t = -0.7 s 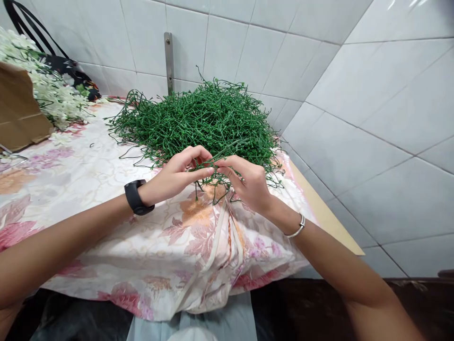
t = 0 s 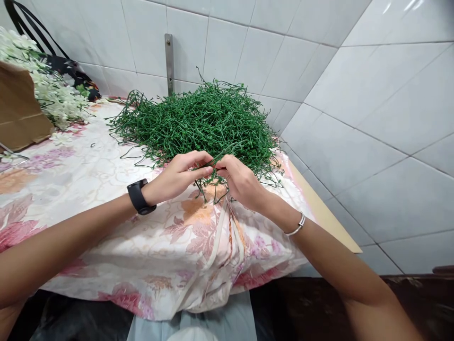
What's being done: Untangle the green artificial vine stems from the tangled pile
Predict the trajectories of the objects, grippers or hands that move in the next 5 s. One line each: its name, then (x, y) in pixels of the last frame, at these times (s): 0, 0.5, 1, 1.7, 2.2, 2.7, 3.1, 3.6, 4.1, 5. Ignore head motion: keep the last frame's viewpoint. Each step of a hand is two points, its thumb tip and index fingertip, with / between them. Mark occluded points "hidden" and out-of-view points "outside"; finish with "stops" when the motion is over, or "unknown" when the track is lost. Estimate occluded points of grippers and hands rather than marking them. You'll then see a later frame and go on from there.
green artificial vine stem: (211, 170) (209, 173) (211, 172) (212, 170) (212, 171) (212, 178) (215, 177) (216, 179) (214, 180) (215, 186)
left hand: (216, 169)/(216, 170) (217, 169)/(217, 172) (217, 174)/(219, 176) (215, 171)/(215, 172) (214, 173)/(212, 172) (215, 177)/(214, 179) (215, 180)/(214, 182) (220, 184)/(217, 186) (219, 186)/(215, 191) (220, 195)/(220, 201)
right hand: (222, 170)/(216, 173) (226, 165)/(221, 167) (228, 168)/(219, 172) (221, 171)/(215, 167) (220, 171)/(214, 168) (213, 175)/(224, 183) (219, 163)/(221, 180) (219, 165)/(217, 185) (218, 167)/(217, 183) (219, 186)/(221, 195)

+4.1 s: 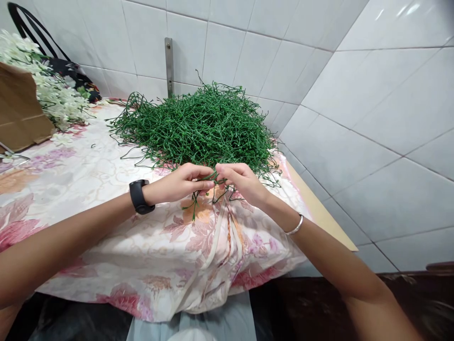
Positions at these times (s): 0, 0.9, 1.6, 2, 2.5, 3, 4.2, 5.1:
green artificial vine stem: (213, 179) (214, 185) (219, 184) (219, 183) (220, 180) (216, 171) (212, 164) (213, 173)
left hand: (217, 185)/(213, 191) (219, 193)/(218, 200) (219, 194)/(216, 201) (218, 193)/(213, 203) (220, 194)/(215, 204) (215, 174)/(219, 177) (211, 170)/(209, 164) (210, 175)/(209, 179)
right hand: (217, 167)/(215, 182) (217, 184)/(220, 194) (232, 163)/(231, 192) (232, 164)/(225, 193) (235, 161)/(236, 192) (223, 174)/(222, 181) (215, 170)/(211, 171) (215, 174)/(210, 175)

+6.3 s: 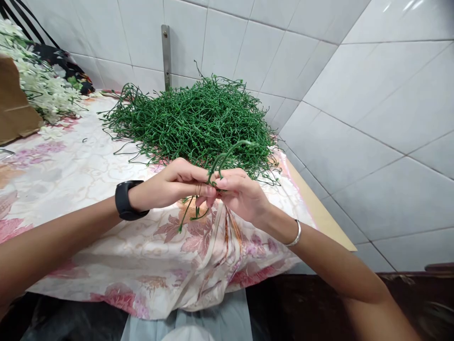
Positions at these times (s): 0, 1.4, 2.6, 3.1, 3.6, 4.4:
green artificial vine stem: (212, 180) (213, 178) (189, 147) (191, 149) (198, 154) (208, 165)
left hand: (216, 193)/(212, 208) (217, 188)/(212, 203) (196, 137)/(201, 119) (196, 138)/(208, 124) (205, 148)/(212, 132) (210, 166)/(208, 160)
right hand: (216, 183)/(214, 195) (228, 181)/(239, 192) (286, 120)/(260, 135) (231, 148)/(222, 146) (214, 166)/(215, 162) (215, 170)/(218, 172)

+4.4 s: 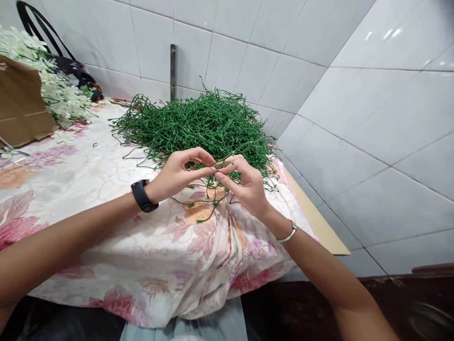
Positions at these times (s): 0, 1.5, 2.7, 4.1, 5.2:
green artificial vine stem: (214, 170) (219, 179) (220, 187) (208, 181) (213, 169)
left hand: (217, 171)/(214, 166) (212, 176)/(215, 176) (212, 186)/(212, 181) (215, 178)/(214, 178) (214, 172)/(213, 168)
right hand: (220, 175)/(223, 177) (224, 173)/(219, 175) (217, 188)/(218, 189) (274, 148)/(271, 165) (218, 180)/(216, 172)

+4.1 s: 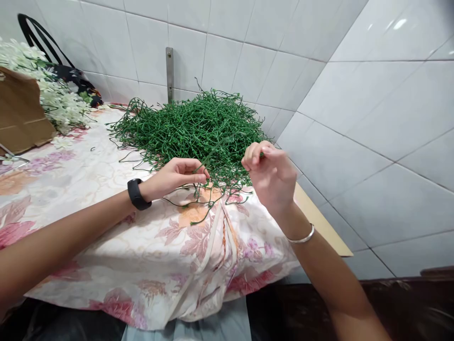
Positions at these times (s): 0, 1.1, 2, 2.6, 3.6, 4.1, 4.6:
green artificial vine stem: (201, 182) (205, 169) (204, 175) (203, 180) (195, 170) (196, 166) (210, 173)
left hand: (207, 179)/(207, 179) (205, 173)/(205, 169) (206, 170)/(208, 169) (205, 167)/(204, 174) (197, 158)/(206, 157) (197, 160)/(209, 152) (209, 171)/(219, 171)
right hand: (264, 147)/(261, 164) (210, 181)/(209, 172) (208, 184)/(204, 180) (209, 181)/(208, 190) (240, 150)/(236, 176) (235, 153)/(227, 162) (216, 169)/(213, 157)

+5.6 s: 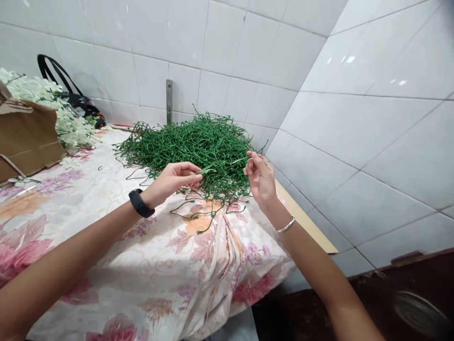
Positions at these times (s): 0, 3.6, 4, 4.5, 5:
small tangled clump of green vine stems: hidden (126, 85) (135, 56) (212, 98) (223, 85)
left hand: (203, 177)/(203, 174) (213, 210)/(214, 207) (212, 204)/(209, 204) (213, 206)/(208, 209) (204, 184)/(203, 177)
right hand: (256, 155)/(251, 153) (152, 69)/(128, 61) (170, 64)/(145, 30) (251, 86)/(229, 88) (248, 101)/(239, 73)

